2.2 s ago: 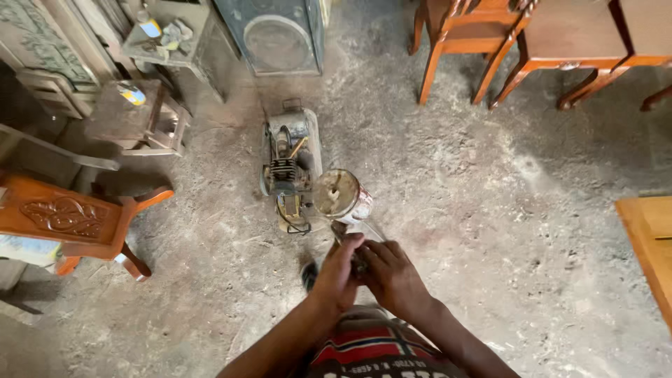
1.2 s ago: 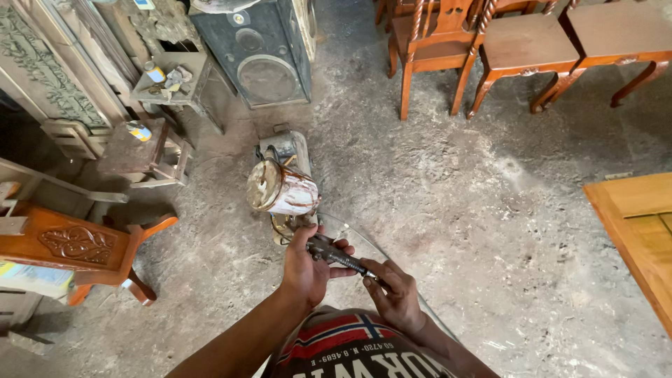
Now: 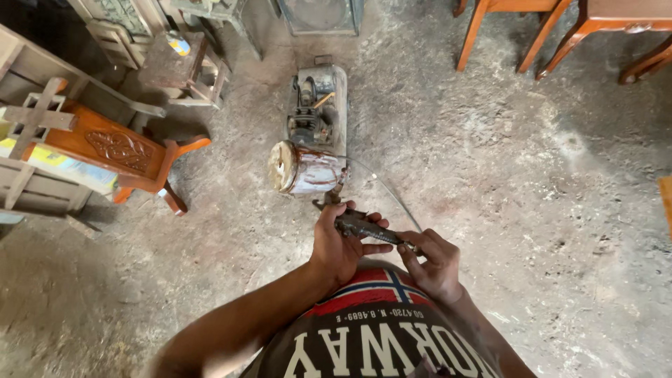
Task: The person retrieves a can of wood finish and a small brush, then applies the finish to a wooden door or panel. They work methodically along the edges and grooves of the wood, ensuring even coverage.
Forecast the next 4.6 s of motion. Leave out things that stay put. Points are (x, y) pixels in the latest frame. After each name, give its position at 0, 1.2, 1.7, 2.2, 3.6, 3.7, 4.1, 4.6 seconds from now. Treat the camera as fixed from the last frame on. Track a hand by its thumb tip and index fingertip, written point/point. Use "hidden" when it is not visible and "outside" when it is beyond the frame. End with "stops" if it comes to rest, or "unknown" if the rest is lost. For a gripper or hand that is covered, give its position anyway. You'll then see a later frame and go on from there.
spray gun with paint cup: (328, 194) (300, 205) (250, 225) (194, 257) outside outside outside outside
long thin air hose: (399, 202) (388, 190) (386, 198) (352, 239) hidden hidden hidden hidden
left hand: (340, 205)/(353, 205) (313, 212)/(327, 210) (269, 231)/(279, 227) (214, 259)/(211, 253) outside outside outside outside
right hand: (404, 240)/(401, 235) (382, 225)/(380, 223) (390, 222)/(397, 219) (362, 241)/(377, 243) outside outside outside outside

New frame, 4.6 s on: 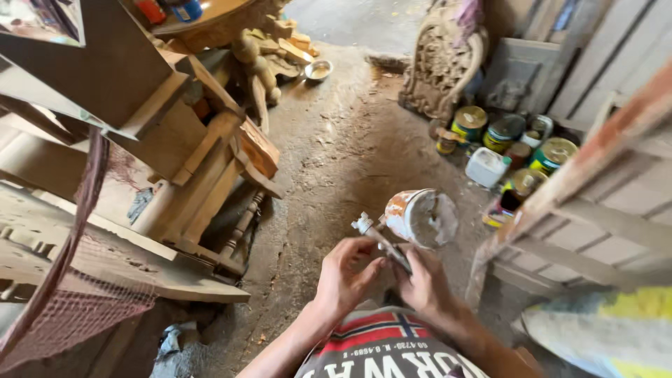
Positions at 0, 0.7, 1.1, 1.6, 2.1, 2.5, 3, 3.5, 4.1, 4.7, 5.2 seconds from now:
spray gun with paint cup: (404, 229) (446, 57) (506, 48) (536, 37) (487, 109) (462, 174) (429, 160) (464, 197) (473, 198) (483, 187) (484, 195)
left hand: (381, 264)/(373, 240) (434, 40)/outside (501, 30)/outside (537, 18)/outside (505, 69)/(520, 70) (434, 158)/(445, 162) (432, 173)/(439, 176) (451, 189)/(451, 191) (467, 205)/(460, 205) (479, 195)/(477, 197) (478, 205)/(478, 200)
right hand: (393, 261)/(396, 249) (437, 111)/(443, 96) (482, 93)/(490, 86) (503, 76)/(514, 71) (464, 103)/(471, 105) (445, 170)/(451, 172) (420, 150)/(426, 154) (445, 195)/(450, 196) (458, 200)/(465, 200) (463, 192)/(470, 195) (459, 198)/(466, 202)

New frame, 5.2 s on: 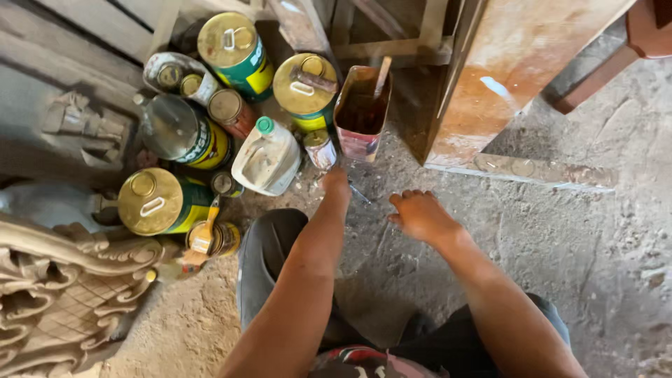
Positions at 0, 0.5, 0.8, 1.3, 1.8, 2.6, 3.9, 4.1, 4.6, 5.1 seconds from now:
white plastic jug with green cap: (267, 158) (267, 158) (250, 166) (265, 148) (267, 115) (309, 118) hidden hidden hidden hidden
left hand: (351, 174)/(337, 175) (326, 128)/(300, 118) (287, 123)/(249, 109) (251, 124)/(232, 119) (273, 119)/(242, 102) (404, 167)/(398, 163) outside unknown
right hand: (390, 222)/(394, 205) (395, 205)/(397, 190) (396, 201)/(398, 184) (386, 196)/(389, 178) (392, 200)/(400, 186) (417, 209)/(419, 192) unknown

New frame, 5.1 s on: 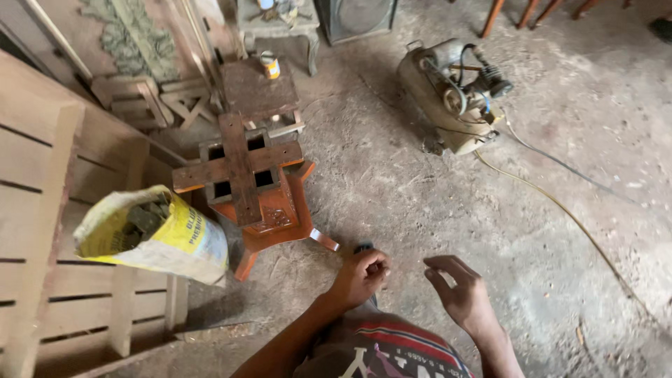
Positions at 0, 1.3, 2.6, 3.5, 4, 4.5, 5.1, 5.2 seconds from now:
small yellow and blue can: (271, 67) (271, 67) (276, 48) (454, 23) (525, 99) (635, 128) outside outside
small pointed knife: hidden outside (283, 28) outside (557, 116) outside outside outside
left hand: (387, 270)/(384, 266) (332, 24)/(317, 7) (280, 44)/(273, 31) (445, 29)/(470, 16) (520, 92)/(552, 89) (636, 120)/(664, 121) outside outside
right hand: (429, 275)/(427, 263) outside outside (450, 25)/(464, 29) (523, 137)/(522, 140) (645, 182)/(640, 185) outside outside

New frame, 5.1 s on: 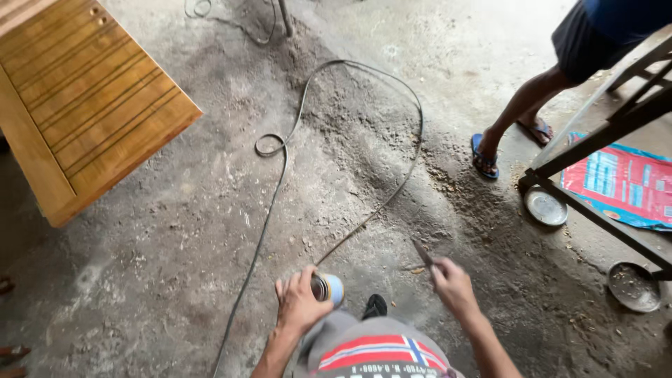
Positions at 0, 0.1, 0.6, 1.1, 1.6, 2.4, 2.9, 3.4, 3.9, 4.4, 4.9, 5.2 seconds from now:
small yellow and blue can: (327, 289) (331, 244) (336, 84) outside outside outside outside outside outside outside outside outside
small pointed knife: (426, 258) (420, 208) (409, 81) outside outside outside outside outside outside outside (501, 1) outside
left hand: (331, 300)/(315, 268) (336, 262)/(317, 233) (342, 111)/(330, 94) (392, 8)/outside outside outside outside outside outside outside outside outside
right hand: (431, 267)/(429, 265) (426, 222)/(425, 218) (410, 102)/(413, 101) outside/(460, 2) outside outside outside outside outside outside outside/(502, 2) outside

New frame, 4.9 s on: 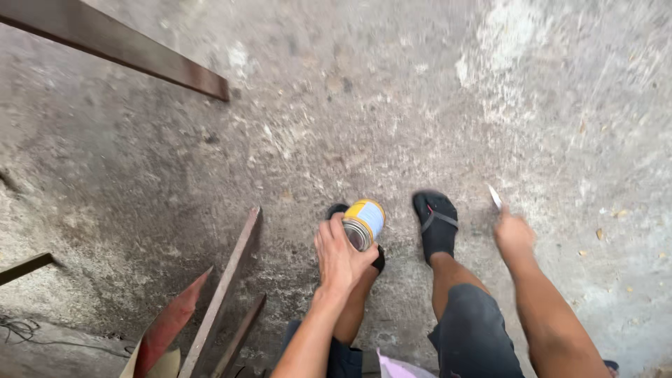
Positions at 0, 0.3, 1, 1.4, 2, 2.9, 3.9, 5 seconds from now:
small yellow and blue can: (362, 224) (369, 223) (350, 367) hidden hidden hidden hidden hidden
small pointed knife: (497, 201) (456, 117) (546, 292) outside hidden hidden hidden hidden
left hand: (372, 238)/(339, 205) (378, 243)/(347, 208) outside/(317, 356) unknown
right hand: (498, 207)/(495, 189) (466, 141)/(461, 119) (553, 305)/(539, 279) outside unknown

